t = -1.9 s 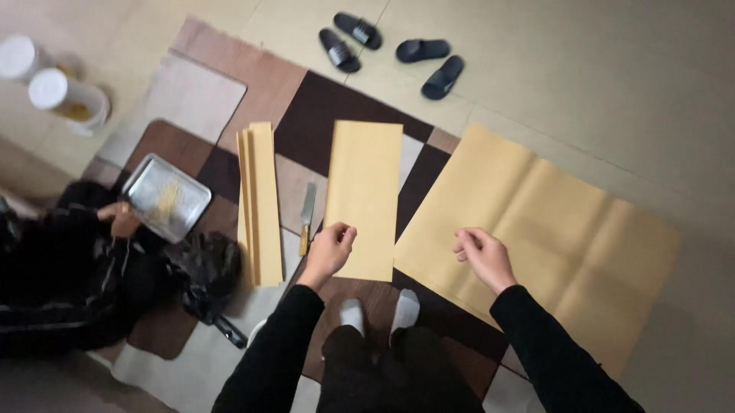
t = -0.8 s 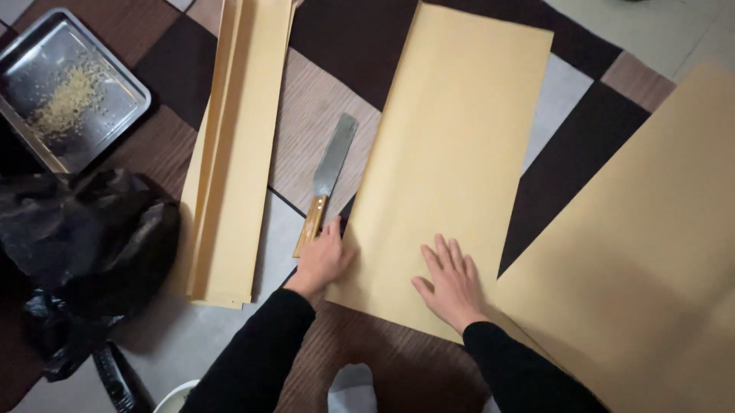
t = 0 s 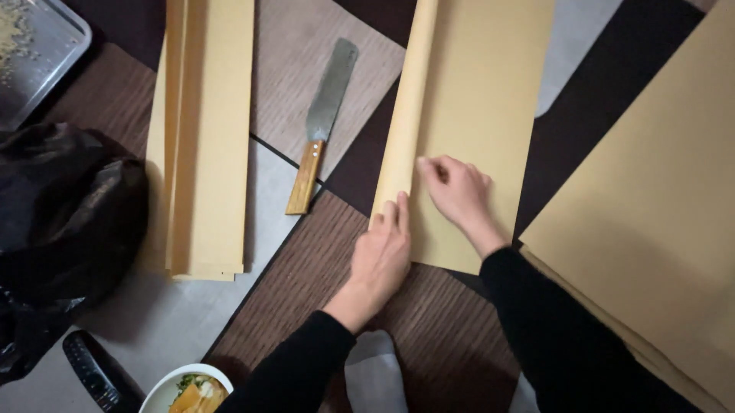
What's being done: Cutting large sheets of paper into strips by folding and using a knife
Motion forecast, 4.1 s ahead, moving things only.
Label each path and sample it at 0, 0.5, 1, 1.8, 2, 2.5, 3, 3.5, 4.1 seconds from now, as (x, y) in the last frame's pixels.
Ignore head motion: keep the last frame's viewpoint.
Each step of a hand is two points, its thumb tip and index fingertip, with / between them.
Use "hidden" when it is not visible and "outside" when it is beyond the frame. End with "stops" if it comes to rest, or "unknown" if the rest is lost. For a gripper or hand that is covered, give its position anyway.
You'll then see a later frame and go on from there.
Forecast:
long folded sheet of tan paper: (465, 109) (460, 121) (458, 133) (460, 142) stops
right hand: (421, 163)/(426, 168) (421, 179)/(434, 184) (432, 195)/(442, 199) (444, 199)/(452, 203) (443, 198)/(452, 202) (444, 199)/(452, 203) (439, 200)/(449, 202) (428, 195)/(439, 199) (429, 198)/(439, 201)

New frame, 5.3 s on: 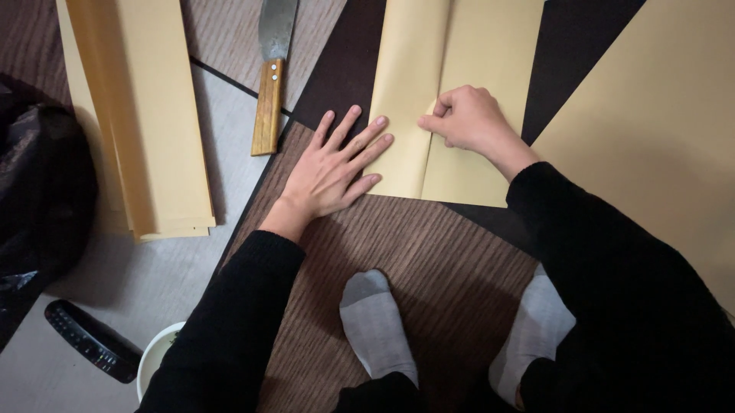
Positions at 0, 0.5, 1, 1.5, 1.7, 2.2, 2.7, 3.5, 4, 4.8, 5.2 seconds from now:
long folded sheet of tan paper: (455, 62) (454, 60) (453, 60) (454, 57) (451, 46) (434, 10) (390, 20) (394, 64) (427, 54) (424, 64) (424, 64)
right hand: (427, 127)/(437, 130) (480, 121)/(485, 126) (472, 117)/(480, 127) (474, 112)/(484, 124) (468, 113)/(477, 127) (447, 112)/(455, 105) (441, 144)/(481, 111) (451, 163)/(488, 132) (488, 133)/(526, 102) (495, 124)/(529, 94) (498, 123)/(531, 93)

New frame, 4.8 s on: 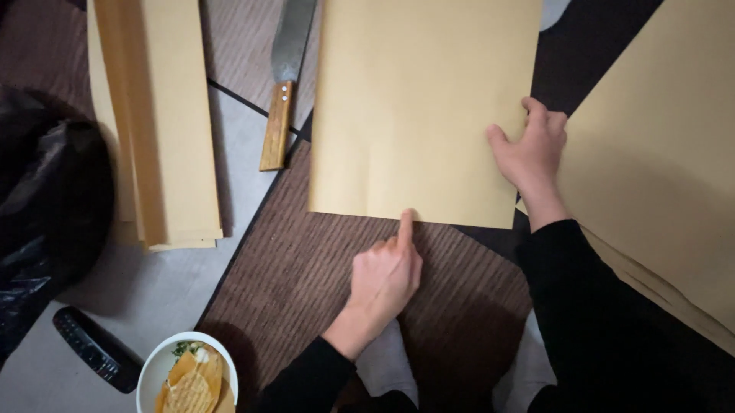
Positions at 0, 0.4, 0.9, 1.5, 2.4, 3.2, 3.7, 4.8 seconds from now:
long folded sheet of tan paper: (425, 69) (425, 69) (425, 69) (425, 69) (435, 78) (463, 86) (460, 80) (456, 82)
left hand: (412, 252)/(406, 209) (416, 254)/(411, 210) (449, 252)/(450, 207) (457, 259)/(458, 213) (323, 199)/(305, 174) (414, 226)/(425, 195) (379, 194)/(390, 159) (383, 193)/(389, 152)
right hand: (493, 132)/(526, 104) (496, 131)/(528, 102) (496, 131)/(520, 103) (501, 129)/(524, 104) (493, 124)/(528, 88) (419, 135)/(424, 147) (424, 144)/(443, 148) (430, 143)/(448, 150)

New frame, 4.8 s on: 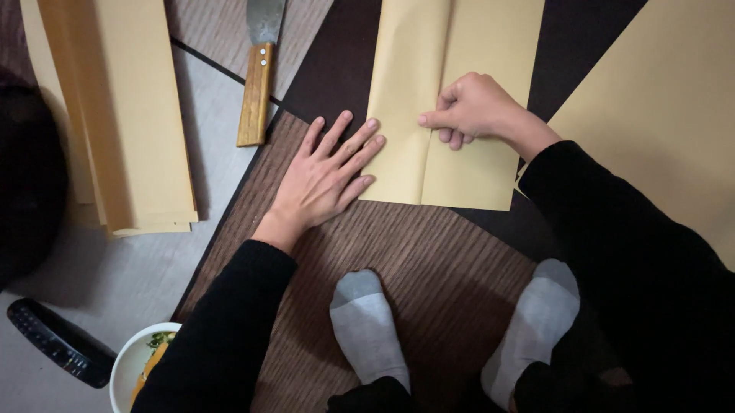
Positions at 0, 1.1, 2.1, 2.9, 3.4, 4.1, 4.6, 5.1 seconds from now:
left hand: (374, 177)/(381, 133) (374, 176)/(381, 132) (380, 177)/(385, 131) (379, 179)/(384, 133) (377, 180)/(383, 133) (396, 190)/(400, 140) (376, 177)/(379, 130) (371, 178)/(377, 131)

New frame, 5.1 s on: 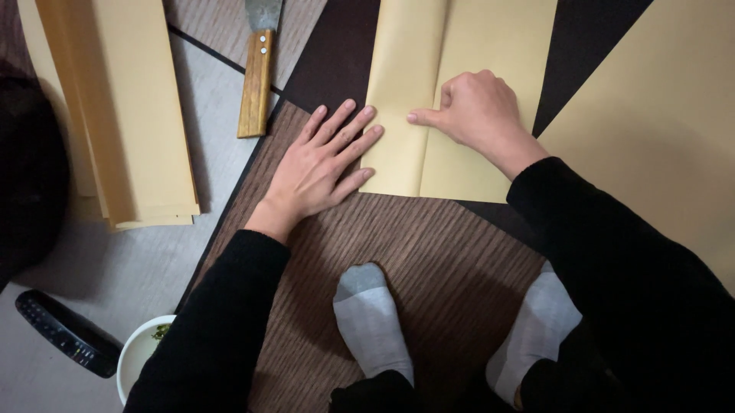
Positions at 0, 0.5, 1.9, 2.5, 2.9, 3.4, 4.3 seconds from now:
long folded sheet of tan paper: (459, 53) (458, 55) (464, 11) (459, 18) (447, 28) (444, 54) (444, 66)
left hand: (371, 171)/(378, 123) (371, 171)/(377, 122) (367, 179)/(375, 133) (364, 180)/(371, 133) (362, 181)/(369, 134) (344, 205)/(356, 162) (330, 226)/(350, 188)
right hand: (415, 117)/(454, 119) (413, 116)/(452, 117) (404, 128)/(419, 128) (367, 138)/(354, 110) (370, 104)/(357, 70) (364, 124)/(349, 94) (361, 114)/(353, 69)

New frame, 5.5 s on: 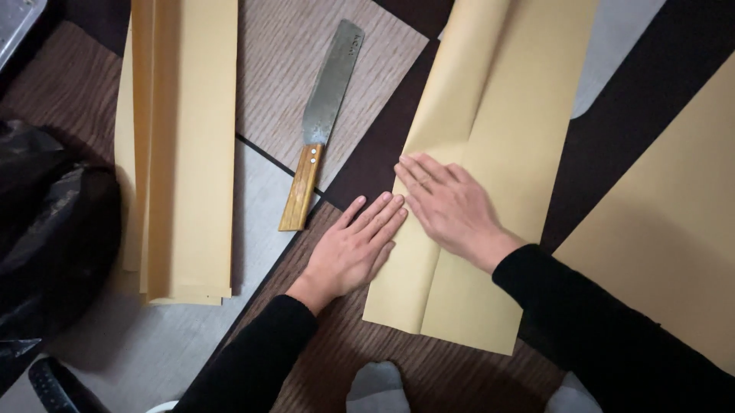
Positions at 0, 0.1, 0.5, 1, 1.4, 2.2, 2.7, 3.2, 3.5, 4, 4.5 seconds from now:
long folded sheet of tan paper: (480, 163) (481, 164) (481, 161) (480, 154) (481, 140) (489, 108) (490, 103) (496, 99) (492, 99) (493, 96) (495, 91)
left hand: (392, 243)/(406, 209) (392, 243)/(406, 209) (392, 243)/(407, 207) (390, 239)/(405, 204) (389, 238)/(400, 200) (416, 136)/(425, 97) (417, 134)/(428, 89) (419, 132)/(430, 88) (418, 132)/(430, 87) (420, 133)/(431, 89) (417, 132)/(425, 89)
right hand: (406, 197)/(397, 168) (409, 185)/(398, 156) (414, 134)/(408, 105) (408, 176)/(400, 141) (416, 108)/(416, 74) (414, 91)/(416, 57) (419, 73)/(422, 32) (434, 8)/outside (416, 52)/(431, 2) (429, 18)/outside outside

